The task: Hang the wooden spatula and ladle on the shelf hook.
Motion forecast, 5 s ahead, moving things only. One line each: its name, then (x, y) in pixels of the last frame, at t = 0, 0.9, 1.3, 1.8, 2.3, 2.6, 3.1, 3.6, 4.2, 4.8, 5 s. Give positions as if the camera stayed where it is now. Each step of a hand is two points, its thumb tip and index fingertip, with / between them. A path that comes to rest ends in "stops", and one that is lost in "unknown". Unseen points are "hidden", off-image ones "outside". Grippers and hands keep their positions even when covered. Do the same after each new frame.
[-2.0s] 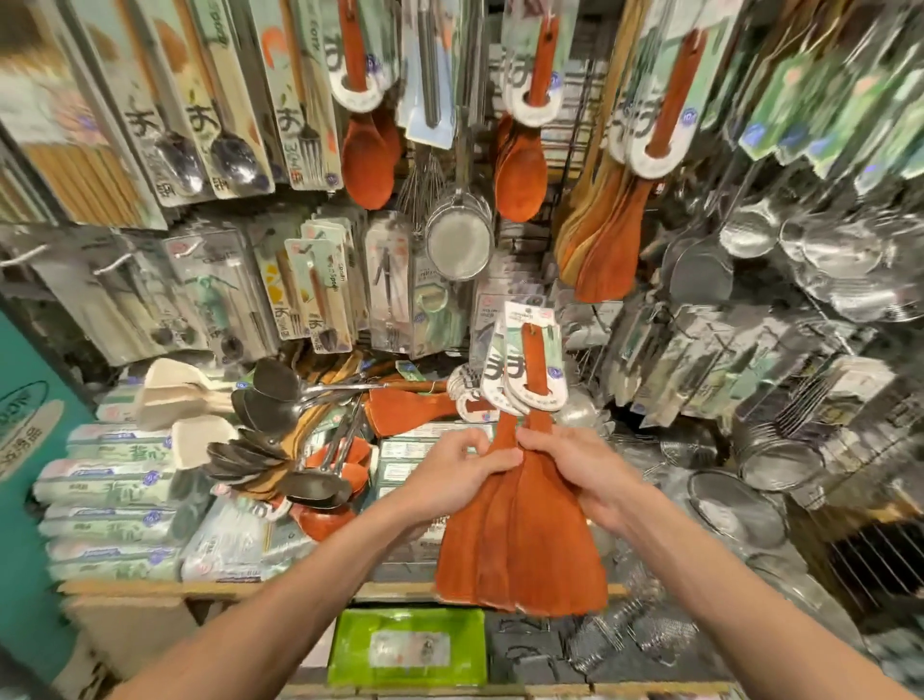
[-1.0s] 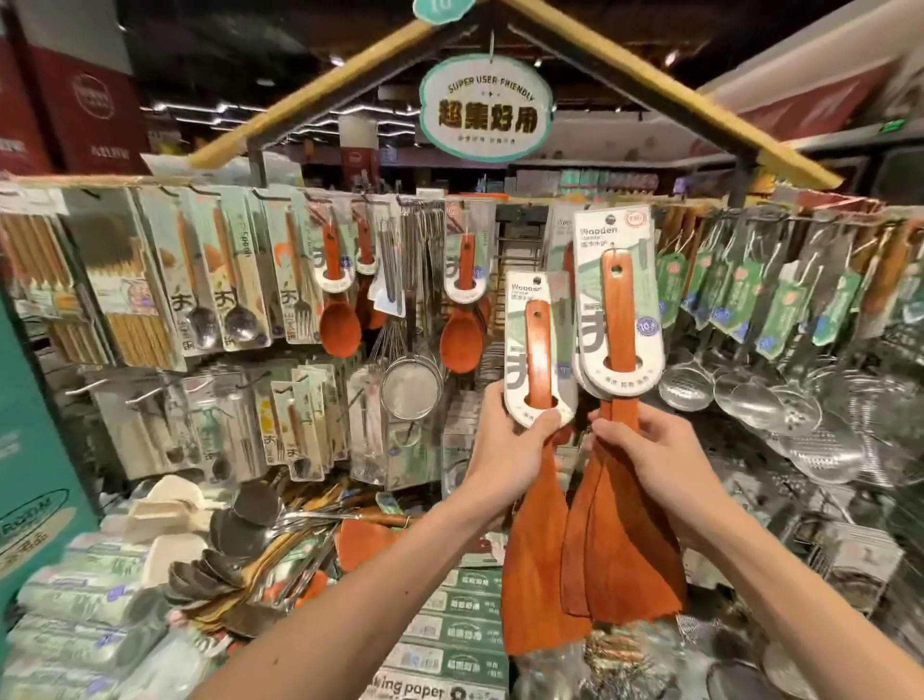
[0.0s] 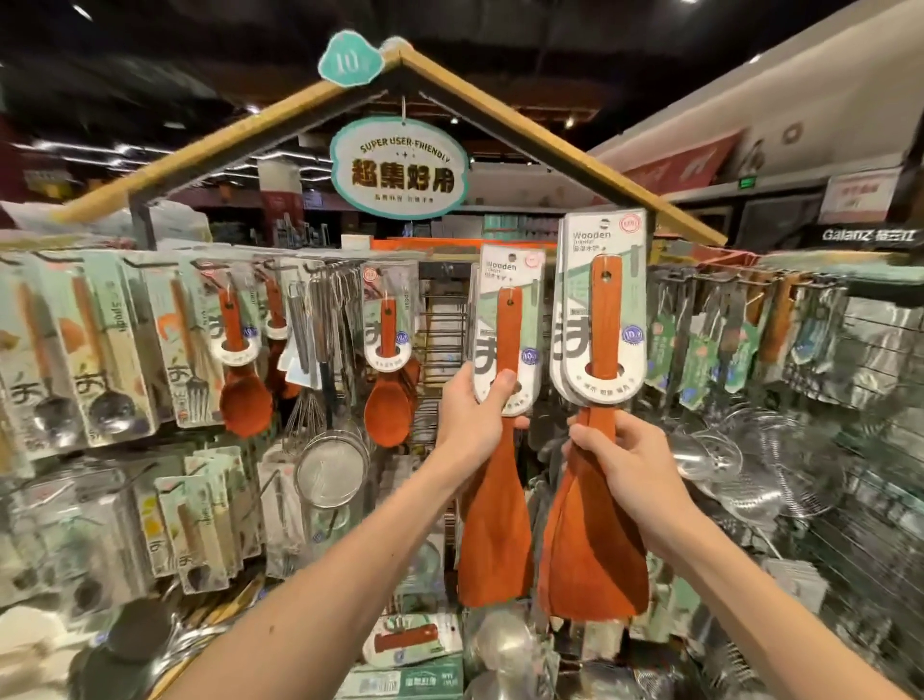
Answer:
red-brown wooden spatula with card label: (500, 430) (539, 433) (520, 400) (505, 387) (520, 402) (520, 402) (520, 402) (520, 402) hidden hidden hidden
red-brown wooden spatula with card label: (601, 419) (613, 418) (585, 418) (579, 447) (536, 526) (510, 574) (520, 552) (548, 465) (514, 409) (494, 393) (492, 394)
red-brown wooden spatula with card label: (577, 433) (596, 433) (572, 428) (568, 450) (524, 527) (496, 573) (439, 566) (401, 514) (415, 486) (424, 481) (427, 485)
left hand: (508, 369)/(499, 363) (509, 377)/(512, 379) (504, 363)/(496, 372) (490, 370)/(472, 377) (506, 405)/(515, 402) (498, 454)/(497, 443) (486, 463)/(475, 450) (436, 389)/(430, 385) (454, 367)/(450, 365) (444, 367)/(443, 368) (442, 367)/(442, 367)
right hand: (570, 424)/(566, 431) (583, 425)/(577, 431) (561, 430)/(558, 439) (553, 460)/(557, 429) (509, 547)/(509, 512) (512, 517)/(510, 509) (513, 499)/(515, 489) (540, 371)/(534, 369) (517, 326)/(512, 330) (507, 327)/(506, 345) (504, 338)/(502, 354)

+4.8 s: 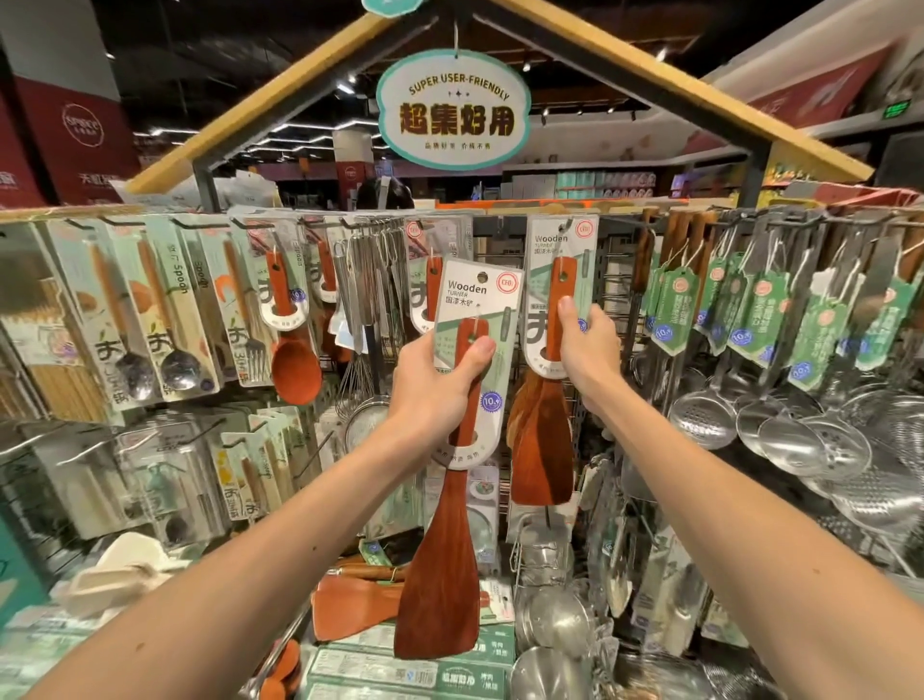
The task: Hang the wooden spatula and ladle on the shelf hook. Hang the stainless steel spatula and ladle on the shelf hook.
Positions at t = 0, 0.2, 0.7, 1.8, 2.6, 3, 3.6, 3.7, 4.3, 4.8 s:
red-brown wooden spatula with card label: (550, 364) (546, 365) (569, 353) hidden hidden hidden hidden hidden hidden hidden
red-brown wooden spatula with card label: (456, 462) (459, 465) (497, 461) (556, 393) (554, 368) stops
steel spatula with wooden handle: hidden hidden hidden hidden hidden (272, 579) (272, 579) (272, 579) (272, 579) (251, 580)
steel spatula with wooden handle: hidden hidden hidden hidden (301, 569) (301, 569) (301, 569) (301, 569) (301, 569) (279, 579)
dark steel spatula with wooden handle: hidden hidden hidden hidden hidden hidden hidden hidden (278, 581) (253, 588)
left hand: (487, 333)/(486, 334) (485, 333)/(484, 333) (506, 336)/(513, 332) (567, 279)/(568, 238) (474, 424)/(444, 425) outside (219, 625)/(228, 598) (232, 604)/(244, 575) (266, 585)/(284, 556) (241, 587)/(261, 557)
right hand: (567, 287)/(567, 309) (562, 300)/(560, 320) (501, 419)/(550, 357) (563, 339)/(577, 289) (489, 527)/(497, 518) outside (266, 663)/(264, 658) (282, 623)/(248, 638) (273, 587)/(277, 591) (268, 568)/(265, 572)

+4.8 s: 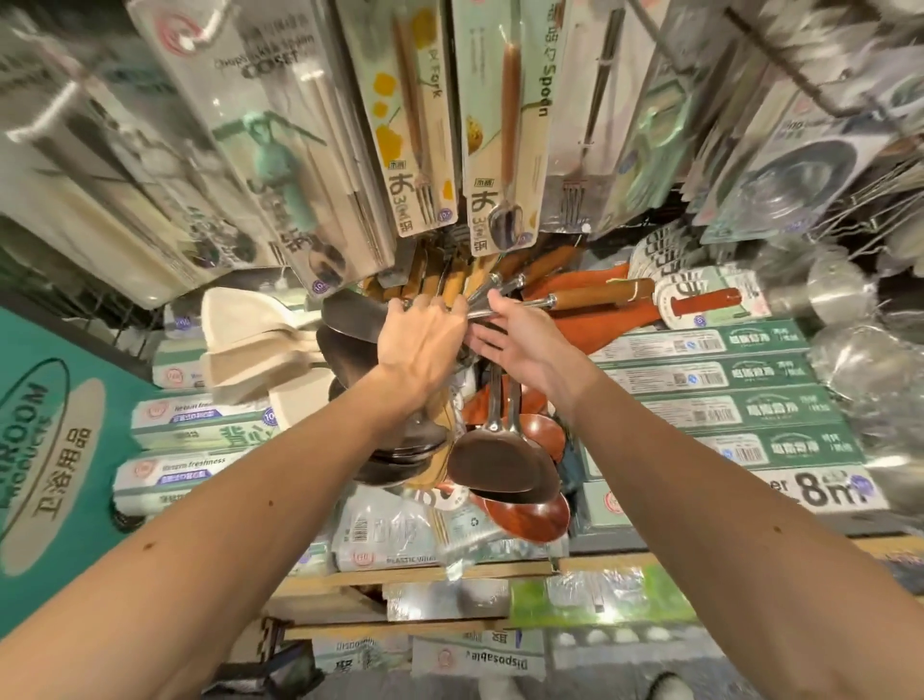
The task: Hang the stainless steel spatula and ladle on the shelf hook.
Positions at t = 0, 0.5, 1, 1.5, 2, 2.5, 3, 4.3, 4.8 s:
steel spatula with wooden handle: (448, 318) (475, 346) (679, 388) outside hidden hidden hidden hidden hidden
steel spatula with wooden handle: (488, 310) (514, 346) (718, 386) outside hidden hidden hidden hidden hidden
dark steel spatula with wooden handle: (465, 326) (498, 352) (707, 396) outside hidden hidden hidden hidden hidden
left hand: (445, 329)/(451, 286) (466, 330)/(497, 310) (644, 443)/(672, 354) unknown
right hand: (482, 298)/(471, 304) (514, 330)/(497, 340) (734, 322)/(703, 360) outside unknown

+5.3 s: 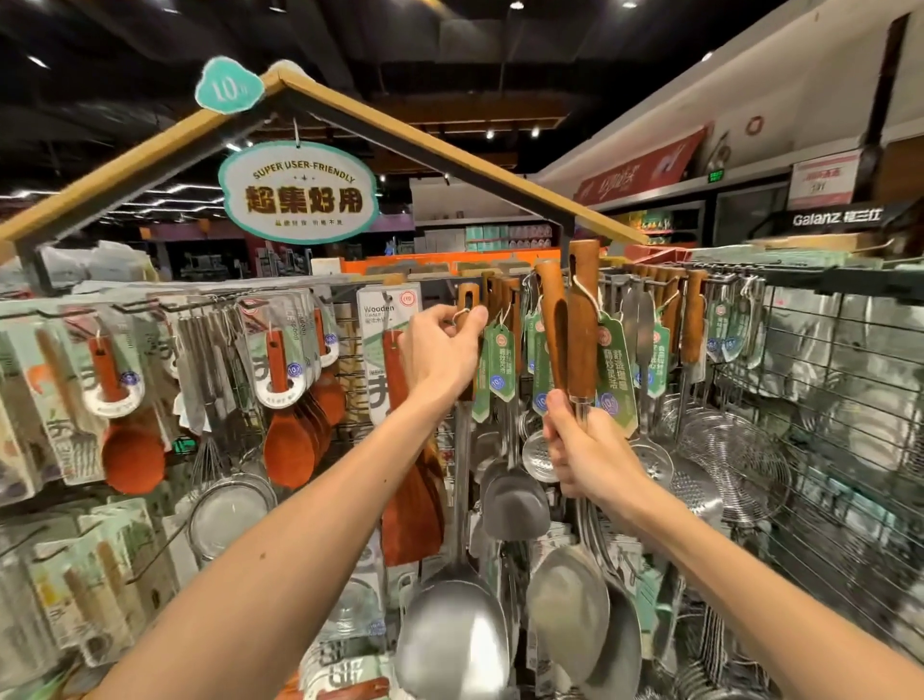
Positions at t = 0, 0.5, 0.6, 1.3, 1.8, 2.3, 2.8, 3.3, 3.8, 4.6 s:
steel spatula with wooden handle: (462, 483) (462, 464) (456, 465) (461, 451) (460, 437) (433, 427) stops
steel spatula with wooden handle: (586, 469) (574, 467) (569, 464) (567, 461) (564, 466) (559, 520) (500, 636) (471, 651) (485, 665) (501, 521)
dark steel spatula with wooden handle: (573, 469) (560, 466) (554, 462) (551, 461) (548, 463) (536, 525) (468, 656) (428, 685) (443, 691) (341, 634)
left hand: (480, 300)/(465, 310) (465, 296)/(458, 319) (461, 297)/(452, 317) (477, 300)/(468, 317) (468, 299)/(454, 310) (505, 351)/(487, 347) (476, 452)/(462, 439) (469, 477)/(433, 457) (444, 478)/(443, 480) (383, 443)/(386, 455)
right hand: (545, 393)/(545, 443) (533, 394)/(534, 444) (527, 389)/(528, 439) (525, 395)/(523, 440) (518, 393)/(518, 441) (506, 443)/(503, 494) (440, 585)/(423, 637) (431, 566)/(458, 516) (450, 549)/(457, 506) (469, 401)/(481, 389)

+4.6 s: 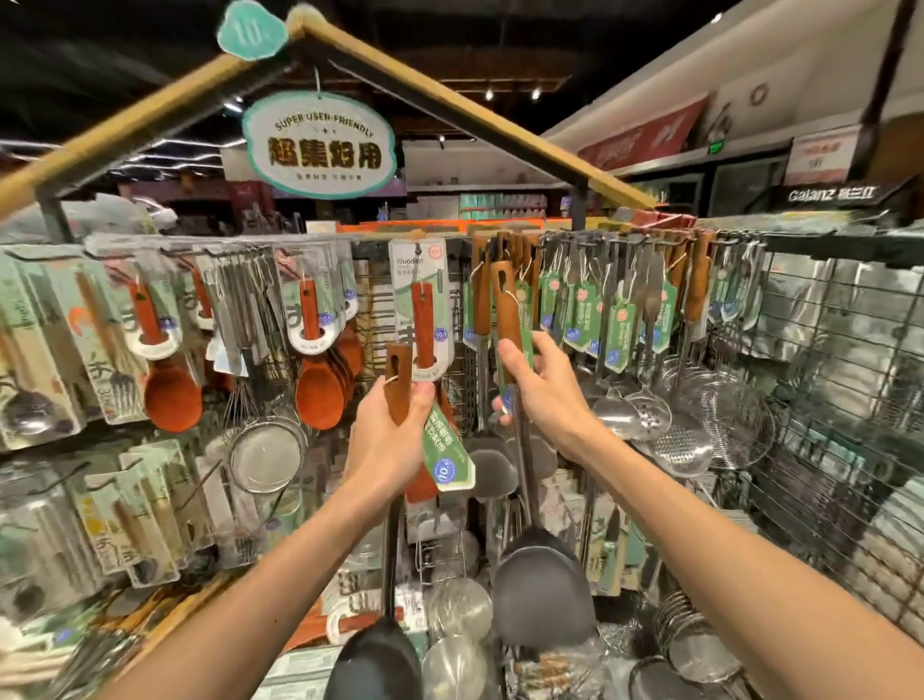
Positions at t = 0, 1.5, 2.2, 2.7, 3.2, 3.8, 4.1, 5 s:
steel spatula with wooden handle: (523, 450) (512, 416) (479, 366) (481, 358) stops
dark steel spatula with wooden handle: (393, 534) (404, 480) (406, 481) (411, 516) (480, 540) (514, 549) (538, 545) (575, 438)
left hand: (424, 376)/(426, 388) (438, 353)/(440, 360) (409, 335)/(424, 354) (418, 360)/(424, 368) (458, 382)/(461, 390) (501, 408)/(491, 431) (516, 428)/(497, 438) (486, 328)/(462, 314)
right hand: (500, 342)/(508, 333) (494, 294)/(501, 294) (476, 295)/(492, 293) (438, 481)/(452, 449) (455, 519)/(480, 481) (496, 535)/(495, 520) (522, 535)/(518, 533) (568, 423)/(564, 411)

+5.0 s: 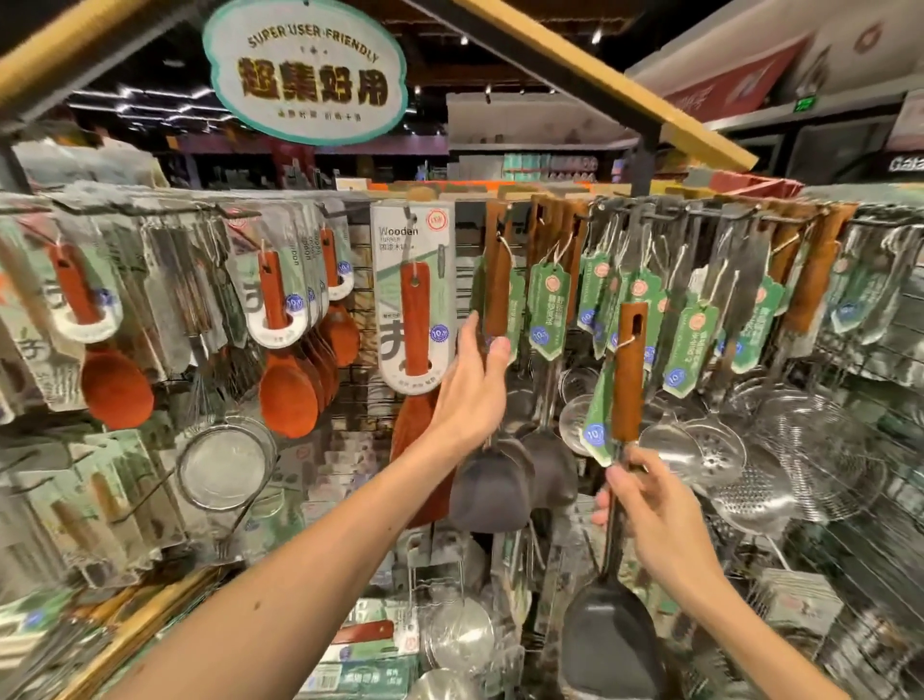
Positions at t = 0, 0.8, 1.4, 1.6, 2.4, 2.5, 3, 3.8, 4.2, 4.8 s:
steel spatula with wooden handle: hidden hidden hidden (503, 416) (514, 455) (537, 459) (619, 432) (590, 415) (602, 413) (546, 386)
steel spatula with wooden handle: (494, 368) (496, 370) (487, 384) (454, 406) (473, 444) (493, 452) (560, 435) (573, 434) (571, 428) (553, 386)
dark steel spatula with wooden handle: (616, 502) (597, 413) (580, 381) (583, 387) (583, 387) (583, 387) (583, 387) hidden hidden hidden
left hand: (504, 331)/(475, 305) (494, 239)/(480, 223) (518, 242)/(493, 230) (517, 244)/(497, 237) (554, 248)/(531, 235) (562, 241)/(543, 241) (619, 219)/(606, 231) (621, 218)/(594, 237) (632, 211)/(581, 195) (602, 220)/(552, 241)
right hand: (607, 470)/(604, 453) (587, 367)/(578, 356) (560, 347)/(583, 340) (544, 357)/(598, 332) (561, 348)/(590, 315) (580, 342)/(603, 311) (604, 343)/(637, 303) (587, 351)/(603, 311) (590, 348)/(600, 312) (589, 340)/(606, 287)

